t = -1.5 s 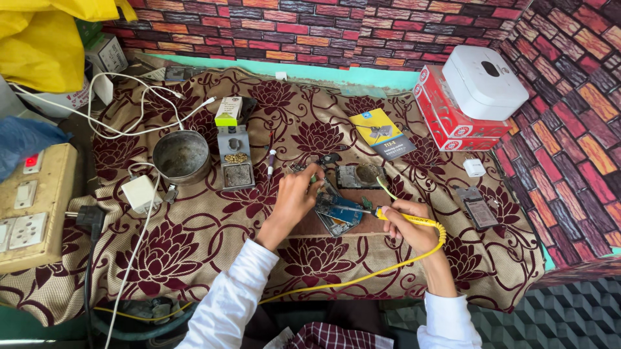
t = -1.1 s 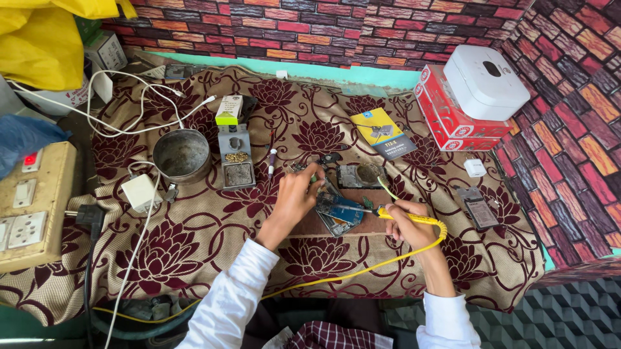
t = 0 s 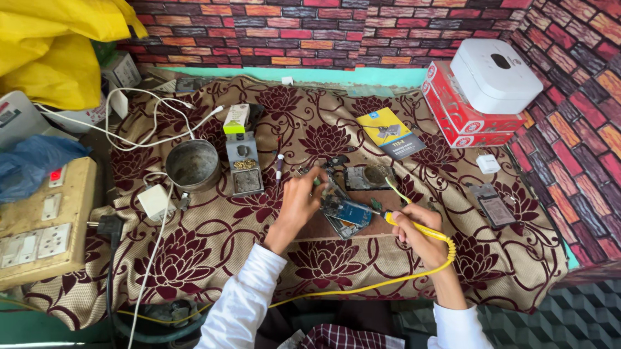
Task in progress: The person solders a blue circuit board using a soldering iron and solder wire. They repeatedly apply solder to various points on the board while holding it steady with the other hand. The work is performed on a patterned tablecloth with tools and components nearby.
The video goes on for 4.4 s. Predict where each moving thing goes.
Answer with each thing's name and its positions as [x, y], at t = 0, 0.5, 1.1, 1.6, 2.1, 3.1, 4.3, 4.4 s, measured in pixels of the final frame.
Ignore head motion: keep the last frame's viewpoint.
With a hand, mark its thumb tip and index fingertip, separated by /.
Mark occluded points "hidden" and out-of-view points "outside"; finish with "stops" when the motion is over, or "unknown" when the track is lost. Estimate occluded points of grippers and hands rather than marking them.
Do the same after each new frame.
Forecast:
right hand: [396, 217]/[393, 224] [388, 223]/[390, 231] [387, 215]/[389, 229] [385, 217]/[390, 231] [383, 218]/[387, 229] [387, 214]/[389, 227] [396, 211]/[391, 221] [395, 210]/[391, 219]

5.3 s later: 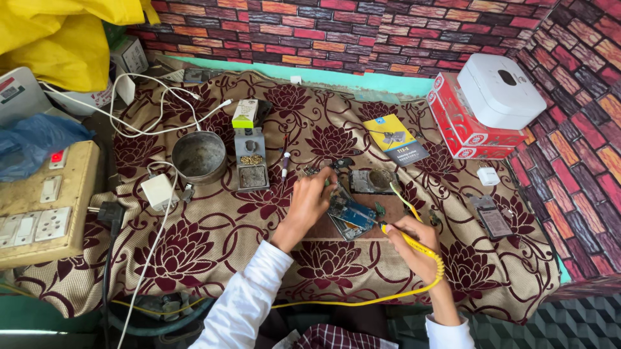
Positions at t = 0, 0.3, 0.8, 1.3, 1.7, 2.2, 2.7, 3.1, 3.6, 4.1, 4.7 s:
yellow soldering iron: [391, 231] [392, 228] [405, 221] [417, 227] [409, 244] [407, 246] [420, 245] [411, 245] [360, 195] [268, 164] [246, 158]
blue circuit board: [353, 213] [353, 213] [353, 213] [353, 213] [353, 213] [353, 213] [353, 213] [353, 213] [353, 213] [353, 213] [329, 190]
small green screwdriver: [327, 183] [327, 183] [324, 182] [322, 184] [314, 185] [324, 186] [327, 186] [328, 187] [288, 186] [232, 228] [243, 256]
left hand: [330, 184]/[333, 180] [330, 185]/[332, 181] [330, 183]/[331, 180] [330, 184]/[328, 184] [321, 186]/[321, 186] [334, 187]/[331, 186] [335, 187]/[335, 186] [337, 188]/[335, 187] [298, 180]/[297, 179] [237, 219]/[234, 219] [250, 245]/[243, 244]
right hand: [389, 230]/[389, 235] [390, 229]/[391, 234] [405, 219]/[403, 224] [418, 228]/[416, 228] [411, 244]/[409, 247] [405, 246]/[403, 248] [421, 245]/[420, 246] [413, 246]/[410, 248] [351, 194]/[353, 193] [261, 163]/[266, 169] [312, 190]/[326, 165]

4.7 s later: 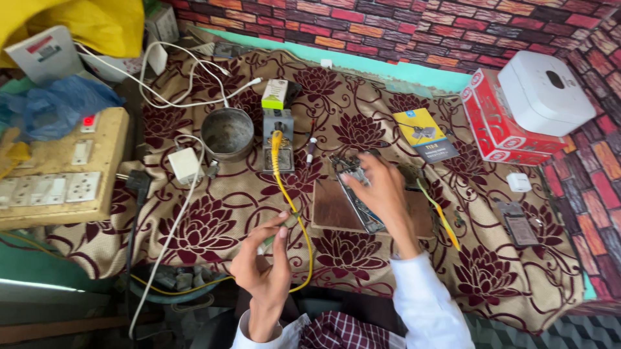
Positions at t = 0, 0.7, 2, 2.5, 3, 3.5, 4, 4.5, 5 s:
blue circuit board: [357, 180] [368, 201] [406, 213] [382, 224] [378, 218] [374, 214] [375, 213] [374, 217] [380, 218]
small green screwdriver: [272, 238] [300, 234] [339, 208] stops
yellow toothbrush: [441, 213] [441, 213] [441, 213] [444, 209] [449, 198] [411, 216] [405, 202] [385, 217] [388, 217]
opened phone frame: [362, 206] [360, 188] [412, 201] stops
left hand: [281, 228]/[276, 227] [308, 230]/[304, 228] [375, 210]/[379, 198] [352, 197]/[392, 205] [359, 188]/[398, 204] [362, 185]/[394, 202] [362, 185]/[395, 205] [353, 183]/[395, 205] [360, 187]/[394, 200]
right hand: [340, 179]/[355, 156] [364, 223]/[387, 184] [388, 227]/[420, 194] [439, 207]/[451, 196] [451, 219]/[447, 211] [425, 224]/[420, 215] [422, 215]/[416, 209] [406, 227]/[402, 220] [398, 233]/[396, 227]

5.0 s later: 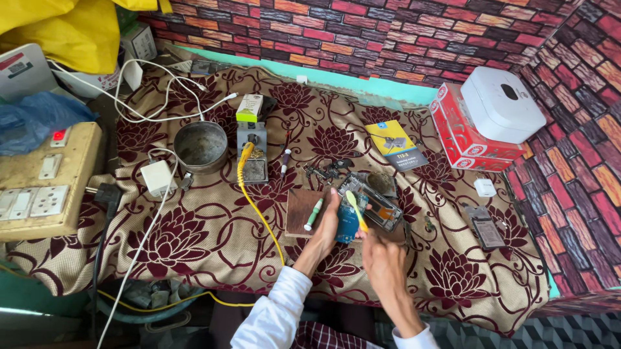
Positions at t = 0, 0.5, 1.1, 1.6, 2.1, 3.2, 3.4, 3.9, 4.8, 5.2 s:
yellow toothbrush: [360, 219] [351, 218] [352, 217] [355, 219] [349, 222] [360, 218] [354, 221] [346, 224] [355, 221] [361, 220]
left hand: [330, 190]/[364, 202] [331, 190]/[363, 202] [327, 188]/[360, 199] [330, 188]/[361, 201] [326, 187]/[361, 201] [337, 190]/[365, 207] [327, 189]/[361, 206] [324, 191]/[356, 217] [322, 193]/[356, 210] [326, 193]/[333, 194]
right hand: [368, 234]/[366, 228] [353, 236]/[357, 232] [354, 235]/[353, 241] [355, 237]/[353, 245] [349, 242]/[348, 248] [357, 240]/[355, 245] [352, 239]/[351, 243] [349, 241]/[349, 246] [355, 240]/[355, 250] [360, 238]/[361, 247]

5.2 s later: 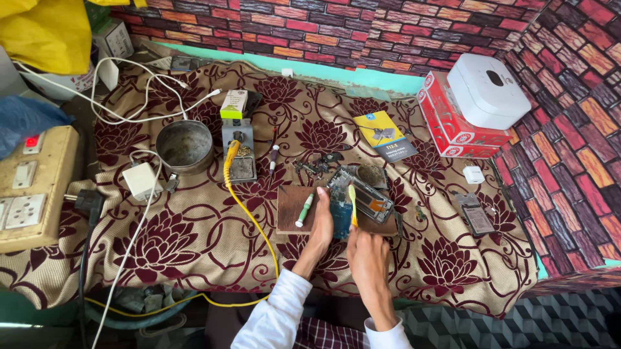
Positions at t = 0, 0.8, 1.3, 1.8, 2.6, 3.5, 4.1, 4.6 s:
yellow toothbrush: [354, 214] [366, 214] [351, 217] [358, 218] [349, 218] [332, 228] [348, 221] [354, 222]
left hand: [318, 189]/[326, 189] [315, 186]/[347, 206] [319, 186]/[347, 200] [335, 188]/[343, 204] [321, 187]/[346, 206] [309, 186]/[350, 204] [314, 186]/[348, 207] [329, 189]/[339, 196]
right hand: [354, 232]/[355, 240] [369, 234]/[366, 233] [351, 233]/[352, 243] [358, 232]/[358, 234] [346, 235]/[347, 242] [333, 244]/[337, 249] [348, 240]/[348, 246] [354, 236]/[354, 245]

